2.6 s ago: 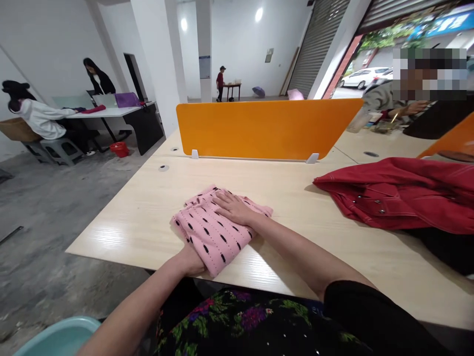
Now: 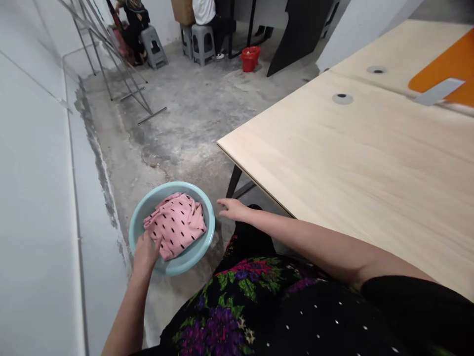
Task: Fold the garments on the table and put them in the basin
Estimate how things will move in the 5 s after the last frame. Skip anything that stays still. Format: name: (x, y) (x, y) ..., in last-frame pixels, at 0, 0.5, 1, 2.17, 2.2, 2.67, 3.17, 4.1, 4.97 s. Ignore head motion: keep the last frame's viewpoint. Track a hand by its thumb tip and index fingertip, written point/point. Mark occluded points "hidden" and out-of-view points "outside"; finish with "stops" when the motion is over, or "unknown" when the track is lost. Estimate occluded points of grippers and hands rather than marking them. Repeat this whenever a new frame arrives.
right hand: (212, 214)/(208, 208) (426, 229)/(407, 213) unknown

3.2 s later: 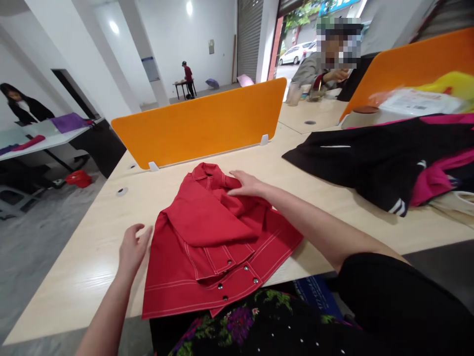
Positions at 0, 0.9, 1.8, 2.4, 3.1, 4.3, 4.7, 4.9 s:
red jacket with white stitching: (215, 237) (219, 237) (213, 220) (208, 229) (215, 216) (231, 229) (238, 231) (222, 228)
left hand: (154, 227)/(148, 225) (129, 216)/(128, 223) (122, 222)/(121, 212) (157, 214)/(158, 216) (152, 187)/(145, 184) (162, 267)/(155, 256) (151, 272)/(150, 254) (196, 244)/(194, 225)
right hand: (226, 191)/(226, 176) (269, 182)/(268, 187) (330, 173)/(326, 173) (240, 184)/(237, 185) (244, 182)/(242, 177) (301, 220)/(298, 211) (302, 224)/(297, 222) (305, 206)/(305, 197)

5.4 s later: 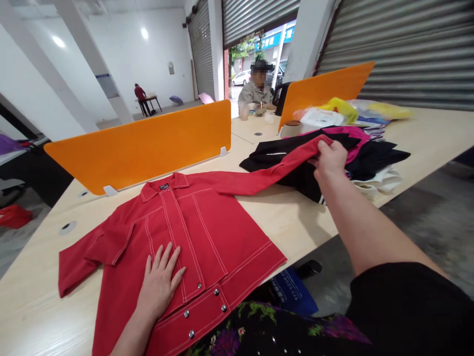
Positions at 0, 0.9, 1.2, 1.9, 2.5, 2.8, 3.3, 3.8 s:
left hand: (180, 268)/(179, 247) (169, 260)/(166, 249) (148, 224)/(142, 229) unknown
right hand: (320, 142)/(320, 142) (213, 179)/(213, 179) (213, 203)/(208, 195) (224, 195)/(218, 193) (226, 196)/(226, 191) (226, 194)/(222, 194) (217, 188)/(215, 189) (202, 187)/(203, 181)

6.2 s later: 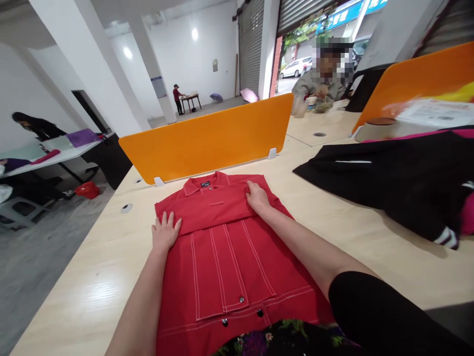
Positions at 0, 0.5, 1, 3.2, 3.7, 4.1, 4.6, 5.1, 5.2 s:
red jacket with white stitching: (224, 250) (226, 254) (224, 254) (232, 287) (217, 224) (219, 247) (220, 246) (224, 246) (230, 243)
left hand: (180, 220)/(172, 212) (185, 210)/(178, 202) (189, 214)/(184, 206) (120, 321)/(137, 297) (159, 215)/(160, 219) (155, 238)/(153, 242) (199, 231)/(193, 218) (166, 233)/(158, 225) (200, 241)/(199, 228)
right hand: (248, 192)/(246, 182) (233, 204)/(236, 194) (235, 200)/(237, 190) (351, 257)/(332, 257) (258, 188)/(260, 191) (266, 200)/(268, 200) (238, 226)/(234, 211) (270, 204)/(279, 193) (275, 209)/(278, 207)

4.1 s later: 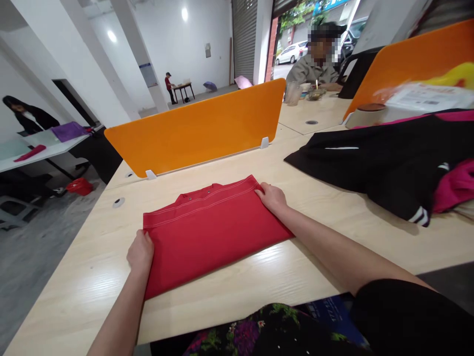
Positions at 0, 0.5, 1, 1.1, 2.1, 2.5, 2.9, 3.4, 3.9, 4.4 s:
red jacket with white stitching: (211, 235) (212, 235) (215, 234) (221, 232) (178, 273) (182, 275) (172, 278) (168, 282) (169, 282) (173, 283)
left hand: (147, 231)/(146, 234) (191, 222)/(185, 209) (157, 225)/(150, 217) (192, 230)/(191, 219) (193, 304)/(198, 286) (131, 304)/(148, 286) (124, 289)/(121, 289) outside/(170, 336) (173, 352)/outside outside/(162, 342)
right hand: (256, 189)/(258, 188) (228, 214)/(225, 201) (260, 192)/(268, 182) (264, 197)/(267, 195) (165, 252)/(161, 239) (175, 235)/(179, 221) (165, 245)/(158, 231) (165, 246)/(160, 233) (165, 247)/(161, 233) (139, 303)/(134, 278)

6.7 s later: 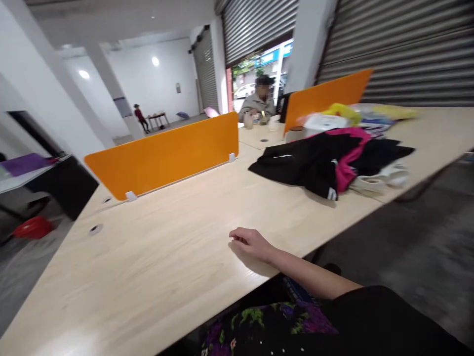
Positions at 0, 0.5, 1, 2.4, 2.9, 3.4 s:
black garment with white-striped cuffs: (300, 165) (300, 165) (295, 162) (176, 256) (160, 271) (163, 256)
right hand: (234, 244)/(230, 241) (294, 180)/(288, 179) (320, 139)/(316, 145) (253, 231)/(248, 220) (233, 197)/(230, 199) (224, 221)/(216, 218)

